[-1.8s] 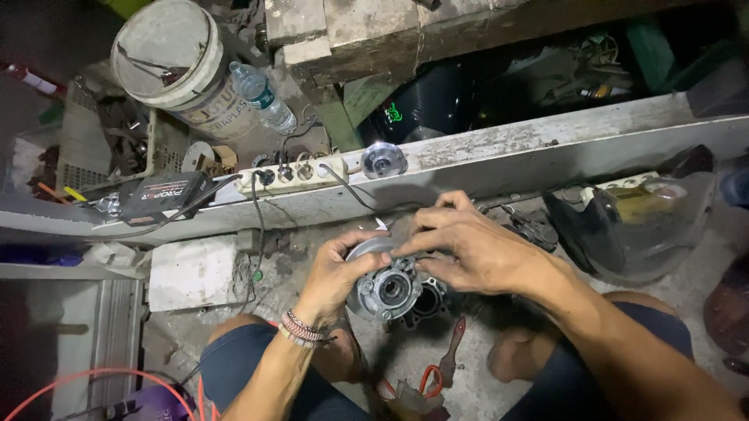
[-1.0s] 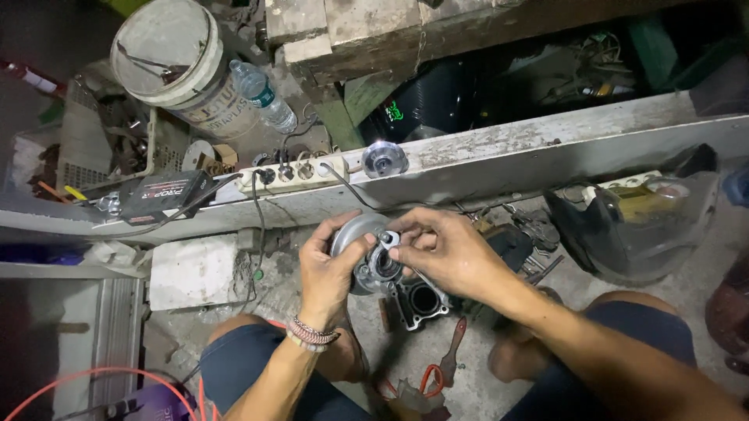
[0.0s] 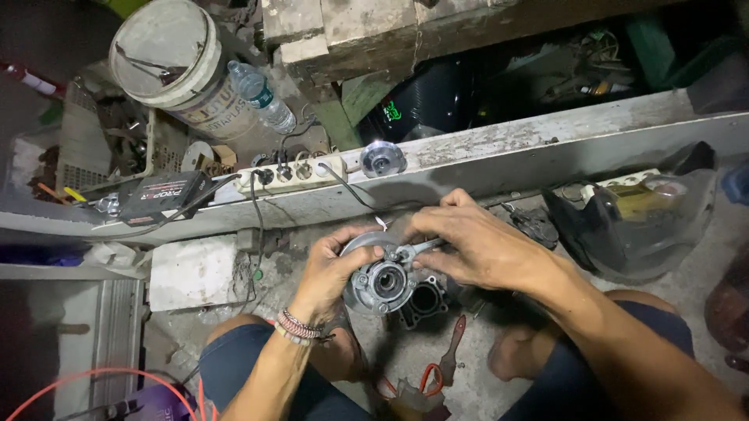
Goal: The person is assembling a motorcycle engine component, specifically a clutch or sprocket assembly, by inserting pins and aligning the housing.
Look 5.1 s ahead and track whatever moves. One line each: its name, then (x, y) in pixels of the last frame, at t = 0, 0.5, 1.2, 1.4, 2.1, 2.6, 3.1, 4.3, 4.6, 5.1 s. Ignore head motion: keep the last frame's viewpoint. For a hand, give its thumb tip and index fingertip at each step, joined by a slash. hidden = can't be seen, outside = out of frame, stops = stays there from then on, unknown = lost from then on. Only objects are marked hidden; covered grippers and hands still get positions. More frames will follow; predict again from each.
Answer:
round silver clutch assembly: (379, 274) (382, 281) (372, 251) (373, 257) (385, 287) (383, 278) (371, 255) (371, 255) (370, 253) (382, 277)
small silver open-end wrench: (426, 246) (416, 249) (411, 239) (421, 231) (421, 257) (420, 250) (416, 236) (416, 246) (413, 241) (416, 254)
left hand: (382, 250)/(376, 229) (386, 254)/(383, 233) (377, 237)/(358, 211) (373, 238)/(358, 215) (390, 261)/(386, 240) (387, 252)/(384, 231) (372, 235)/(355, 212) (375, 238)/(359, 212) (377, 237)/(356, 211) (392, 257)/(383, 232)
right hand: (417, 266)/(405, 250) (413, 264)/(393, 255) (400, 259)/(404, 236) (409, 246)/(400, 225) (416, 268)/(394, 263) (412, 263)/(391, 251) (405, 260)/(405, 232) (404, 259)/(398, 238) (402, 261)/(402, 239) (416, 263)/(397, 259)

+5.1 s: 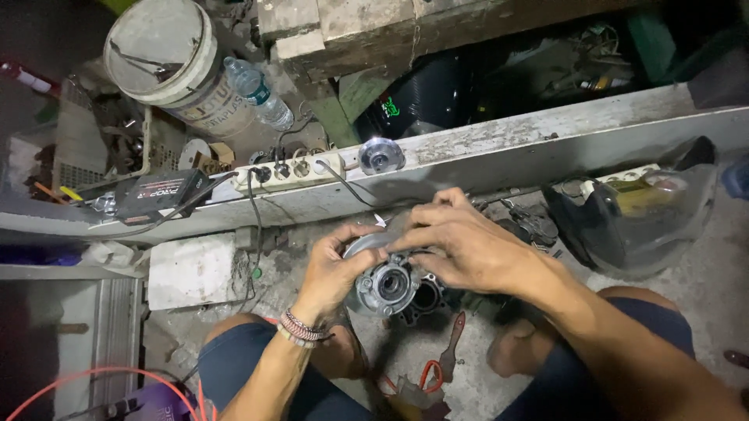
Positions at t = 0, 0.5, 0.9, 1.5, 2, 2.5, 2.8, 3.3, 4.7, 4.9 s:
round silver clutch assembly: (380, 275) (386, 289) (384, 290) (385, 296) (376, 266) (371, 262) (383, 277) (389, 292) (382, 274) (383, 277)
small silver open-end wrench: (414, 251) (419, 261) (414, 260) (415, 267) (411, 243) (418, 233) (416, 249) (415, 270) (413, 243) (414, 247)
left hand: (391, 255)/(381, 229) (405, 273)/(397, 243) (397, 271)/(390, 237) (401, 276)/(396, 242) (385, 245)/(366, 209) (377, 242)/(356, 208) (393, 256)/(375, 217) (408, 274)/(393, 229) (391, 253)/(370, 213) (394, 257)/(372, 213)
right hand: (415, 260)/(396, 257) (421, 273)/(400, 270) (418, 270)/(402, 270) (418, 273)/(400, 277) (412, 253)/(398, 240) (413, 239)/(400, 228) (414, 255)/(398, 256) (425, 271)/(425, 276) (413, 249)/(400, 247) (415, 248)/(401, 249)

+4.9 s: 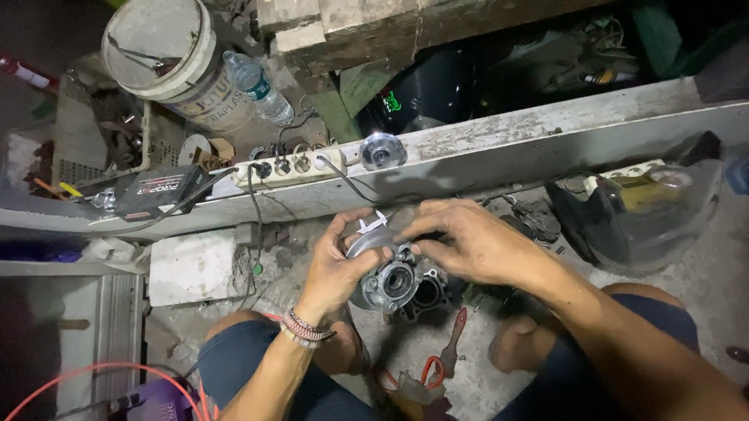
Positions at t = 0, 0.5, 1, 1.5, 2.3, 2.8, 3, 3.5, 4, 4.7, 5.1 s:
round silver clutch assembly: (384, 274) (372, 248) (373, 252) (384, 272) (369, 244) (380, 261) (383, 265) (381, 261) (370, 251) (387, 276) (384, 277)
small silver open-end wrench: (414, 243) (408, 236) (416, 223) (415, 243) (408, 225) (413, 233) (415, 236) (413, 235) (412, 220) (414, 250) (410, 248)
left hand: (395, 254)/(372, 210) (379, 235)/(350, 199) (376, 233)/(345, 199) (395, 251)/(374, 212) (373, 228)/(346, 199) (389, 242)/(362, 202) (393, 247)/(368, 207) (391, 241)/(364, 201) (378, 235)/(346, 198) (397, 255)/(379, 213) (390, 252)/(377, 214)
right hand: (416, 245)/(401, 245) (401, 243)/(394, 227) (412, 228)/(402, 216) (416, 245)/(402, 250) (404, 231)/(402, 218) (415, 235)/(399, 235) (415, 238)/(401, 238) (409, 240)/(399, 235) (409, 227)/(401, 213) (411, 249)/(395, 256) (411, 245)/(398, 252)

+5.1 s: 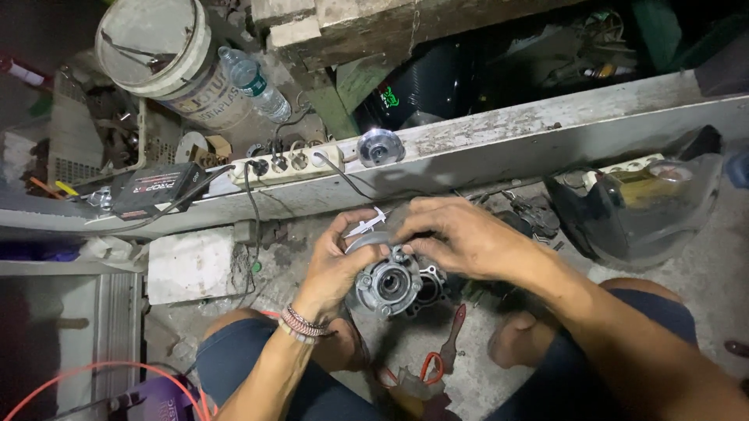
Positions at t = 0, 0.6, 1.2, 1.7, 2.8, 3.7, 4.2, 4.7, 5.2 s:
round silver clutch assembly: (383, 276) (375, 261) (387, 283) (381, 270) (388, 284) (386, 279) (386, 279) (379, 268) (388, 289)
small silver open-end wrench: (408, 247) (415, 222) (406, 249) (406, 239) (407, 254) (408, 248) (406, 248) (411, 234) (409, 260)
left hand: (388, 251)/(375, 213) (370, 232)/(354, 204) (391, 252)/(381, 216) (382, 242)/(365, 207) (395, 256)/(382, 215) (391, 248)/(374, 211) (391, 249)/(375, 212) (379, 238)/(357, 203) (397, 260)/(383, 217)
right hand: (409, 244)/(396, 251) (410, 227)/(400, 219) (412, 245)/(395, 249) (406, 240)/(400, 239) (410, 252)/(405, 260) (417, 245)/(406, 250) (412, 249)/(402, 254) (412, 237)/(407, 236) (415, 259)/(412, 266)

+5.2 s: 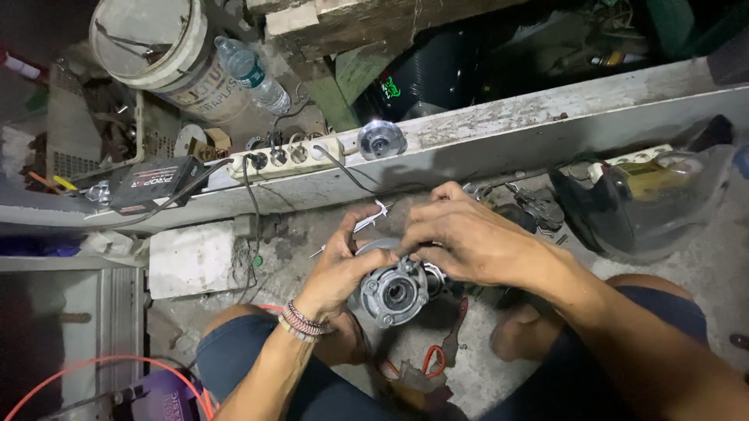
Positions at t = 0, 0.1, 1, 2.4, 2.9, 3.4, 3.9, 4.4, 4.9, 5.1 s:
round silver clutch assembly: (390, 284) (391, 284) (384, 271) (387, 275) (390, 287) (391, 294) (390, 307) (385, 265) (385, 273) (389, 285)
small silver open-end wrench: (411, 256) (410, 255) (412, 241) (410, 246) (410, 260) (412, 267) (411, 281) (412, 234) (410, 241) (409, 252)
left hand: (399, 255)/(384, 211) (394, 255)/(380, 211) (386, 239)/(363, 200) (392, 245)/(367, 203) (398, 259)/(380, 213) (397, 264)/(381, 220) (399, 270)/(389, 222) (377, 234)/(351, 201) (387, 239)/(362, 201) (394, 251)/(376, 208)
right hand: (417, 254)/(414, 262) (415, 251)/(407, 258) (420, 238)/(406, 241) (419, 245)/(410, 251) (416, 255)/(421, 265) (414, 264)/(416, 273) (416, 278)/(409, 288) (409, 237)/(406, 229) (414, 236)/(406, 237) (414, 245)/(401, 250)

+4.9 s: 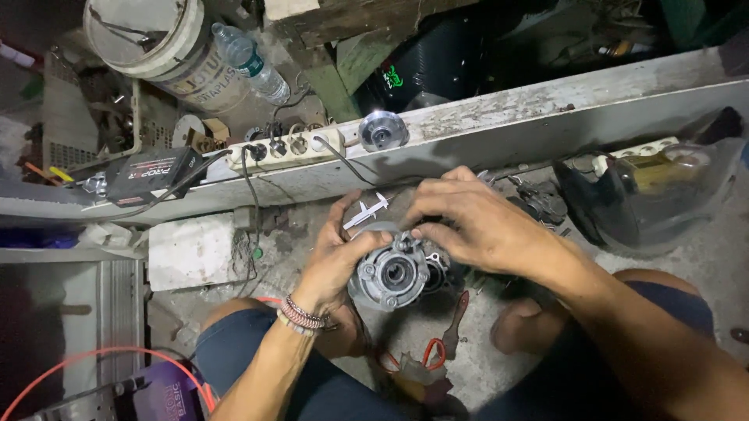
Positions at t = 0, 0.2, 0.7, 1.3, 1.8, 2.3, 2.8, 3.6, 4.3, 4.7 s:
round silver clutch assembly: (386, 267) (390, 279) (389, 300) (392, 317) (389, 304) (386, 289) (383, 232) (398, 201) (418, 228) (430, 250)
small silver open-end wrench: (412, 235) (412, 247) (413, 274) (414, 289) (413, 283) (407, 266) hidden hidden hidden hidden
left hand: (388, 233)/(363, 194) (396, 245)/(377, 201) (398, 264)/(383, 219) (406, 280)/(400, 223) (394, 284)/(392, 209) (388, 267)/(390, 202) (362, 225)/(345, 182) (336, 196)/(353, 163) (354, 245)/(346, 185) (382, 245)/(371, 235)
right hand: (416, 230)/(408, 231) (416, 239)/(403, 245) (415, 270)/(407, 278) (423, 289)/(417, 286) (415, 285)/(412, 276) (410, 266)/(407, 266) (392, 246)/(406, 200) (426, 183)/(409, 150) (438, 181)/(424, 168) (436, 207)/(422, 202)

